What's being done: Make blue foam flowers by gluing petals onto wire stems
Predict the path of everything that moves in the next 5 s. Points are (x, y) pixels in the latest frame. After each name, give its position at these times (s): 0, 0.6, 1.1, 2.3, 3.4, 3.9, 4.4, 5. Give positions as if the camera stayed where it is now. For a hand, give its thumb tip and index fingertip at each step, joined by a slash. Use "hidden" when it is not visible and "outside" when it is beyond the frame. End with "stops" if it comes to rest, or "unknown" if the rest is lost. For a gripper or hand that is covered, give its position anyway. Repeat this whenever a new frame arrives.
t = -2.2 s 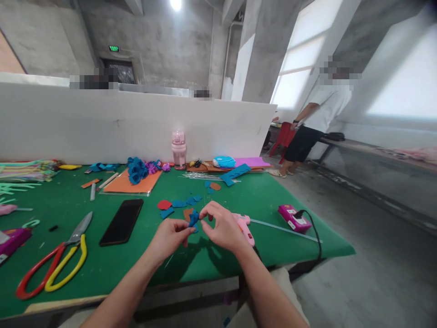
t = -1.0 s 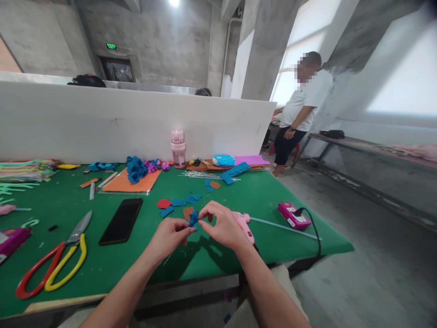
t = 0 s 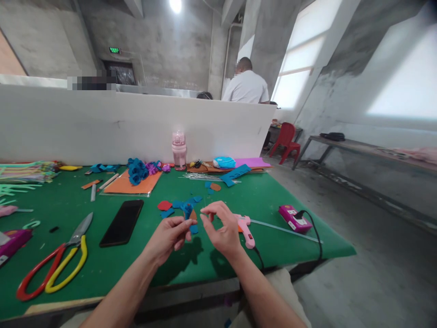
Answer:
blue foam flower on wire stem: (188, 211) (196, 218) (196, 219) (191, 224) (193, 229) stops
left hand: (194, 221)/(193, 231) (200, 231)/(199, 239) (200, 231)/(198, 241) (186, 224)/(195, 219) (190, 228)/(199, 224) stops
right hand: (204, 218)/(201, 215) (206, 222)/(200, 220) (206, 222)/(201, 221) (199, 220)/(198, 221) (200, 222)/(200, 223) (200, 223)/(199, 224) stops

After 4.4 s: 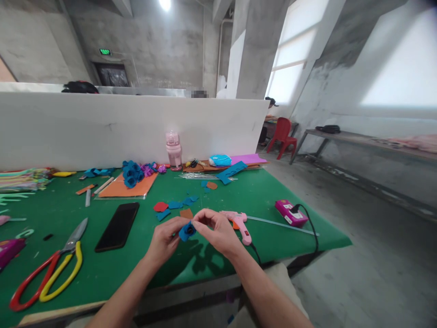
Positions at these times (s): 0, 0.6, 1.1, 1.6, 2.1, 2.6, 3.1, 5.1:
blue foam flower on wire stem: (187, 231) (187, 231) (187, 232) (169, 214) (174, 214) (186, 211) (188, 211) (181, 200)
left hand: (186, 230)/(194, 227) (185, 230)/(195, 227) (187, 230)/(196, 229) (180, 217)/(185, 214) (181, 219)/(184, 227) (188, 223)/(192, 227) (187, 219)/(188, 223) (187, 209)/(181, 213)
right hand: (194, 223)/(193, 226) (194, 224)/(192, 227) (193, 221)/(192, 228) (190, 214)/(190, 218) (194, 211)/(191, 213) (192, 218)/(195, 216) (198, 216)/(194, 219) (302, 249)/(291, 241)

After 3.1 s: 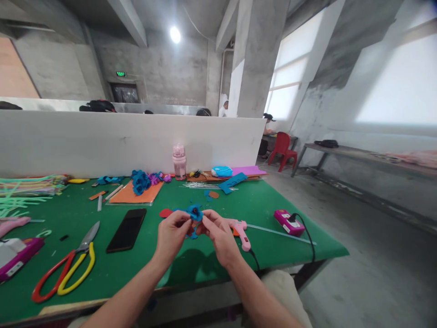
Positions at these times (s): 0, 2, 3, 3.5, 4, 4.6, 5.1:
blue foam flower on wire stem: (195, 213) (188, 204) (184, 212) (193, 210) stops
left hand: (193, 221)/(194, 224) (193, 212)/(188, 216) (191, 221)/(185, 224) (194, 225)/(188, 230) (192, 224)/(187, 230) (193, 224)/(188, 230) (190, 223)/(187, 227)
right hand: (203, 217)/(200, 220) (295, 250)/(285, 244) (199, 216)/(196, 216) (199, 214)/(199, 211) (199, 215)/(199, 215) (197, 219)/(196, 220) (197, 220)/(196, 215)

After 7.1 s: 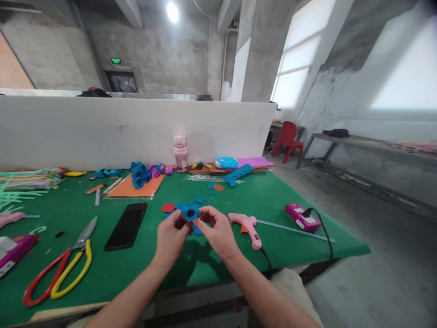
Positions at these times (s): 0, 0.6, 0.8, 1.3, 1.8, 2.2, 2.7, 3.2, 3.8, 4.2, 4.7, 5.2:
blue foam flower on wire stem: (190, 212) (187, 215) (187, 218) (192, 223) (189, 220) (177, 207) (176, 202) (168, 194) (154, 193) (171, 205) (181, 200) (179, 202)
left hand: (193, 221)/(191, 224) (187, 222)/(188, 223) (186, 224)/(190, 225) (192, 227)/(192, 230) (195, 224)/(194, 226) (192, 214)/(189, 216) (190, 215)/(190, 214) (169, 210)/(170, 211) (161, 206)/(160, 210) (170, 214)/(167, 216) (176, 208)/(176, 210) (174, 208)/(173, 210)
right hand: (194, 220)/(195, 217) (200, 215)/(199, 215) (201, 213)/(198, 214) (201, 212)/(202, 223) (202, 212)/(203, 224) (191, 229)/(186, 228) (193, 225)/(189, 229) (201, 219)/(199, 225) (194, 225)/(195, 227) (216, 210)/(214, 216) (222, 206)/(220, 212) (222, 209)/(220, 216)

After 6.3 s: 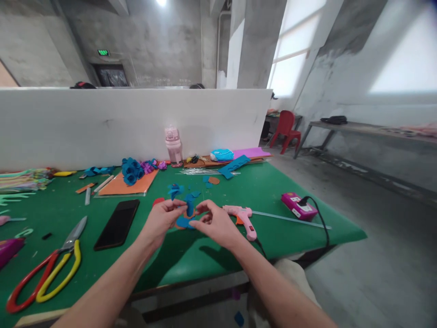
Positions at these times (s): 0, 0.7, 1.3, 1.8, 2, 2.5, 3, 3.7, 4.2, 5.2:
blue foam flower on wire stem: (175, 190) (186, 198) (187, 199) (189, 200) (191, 201) (189, 201) (184, 204) (191, 208) stops
blue foam petal: (184, 221) (193, 221) (197, 223) (198, 229) (199, 233) (192, 229) (185, 227) (195, 240) stops
pink hot glue gun: (242, 216) (242, 216) (242, 216) (242, 216) (242, 216) (240, 216) (232, 209) (221, 229) (221, 228) (215, 232)
left hand: (190, 207)/(187, 207) (193, 220)/(189, 222) (197, 216)/(191, 219) (198, 224)/(193, 225) (199, 229)/(195, 230) (191, 226)/(186, 226) (187, 224)/(181, 222) (193, 234)/(192, 237) stops
right hand: (192, 222)/(197, 212) (197, 221)/(196, 221) (198, 225)/(200, 217) (206, 222)/(207, 214) (248, 204)/(252, 214) (245, 227)/(251, 228) (238, 208)/(232, 218) (223, 238)/(222, 241) (225, 236)/(223, 242) (219, 243)/(215, 242)

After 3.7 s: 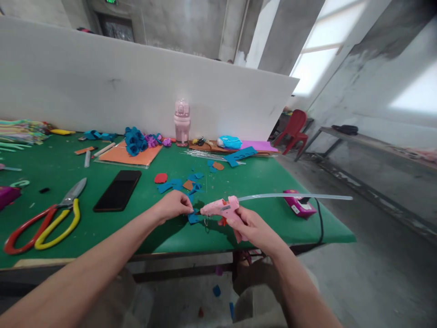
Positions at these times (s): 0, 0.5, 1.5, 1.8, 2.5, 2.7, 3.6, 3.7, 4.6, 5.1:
right hand: (226, 219)/(224, 222) (229, 217)/(225, 222) (222, 223)/(217, 222) (222, 222)/(216, 219) (222, 221)/(216, 218) (224, 220)/(217, 213) (224, 219)/(219, 215) (225, 219)/(221, 217) (229, 216)/(225, 218) (221, 220)/(217, 219)

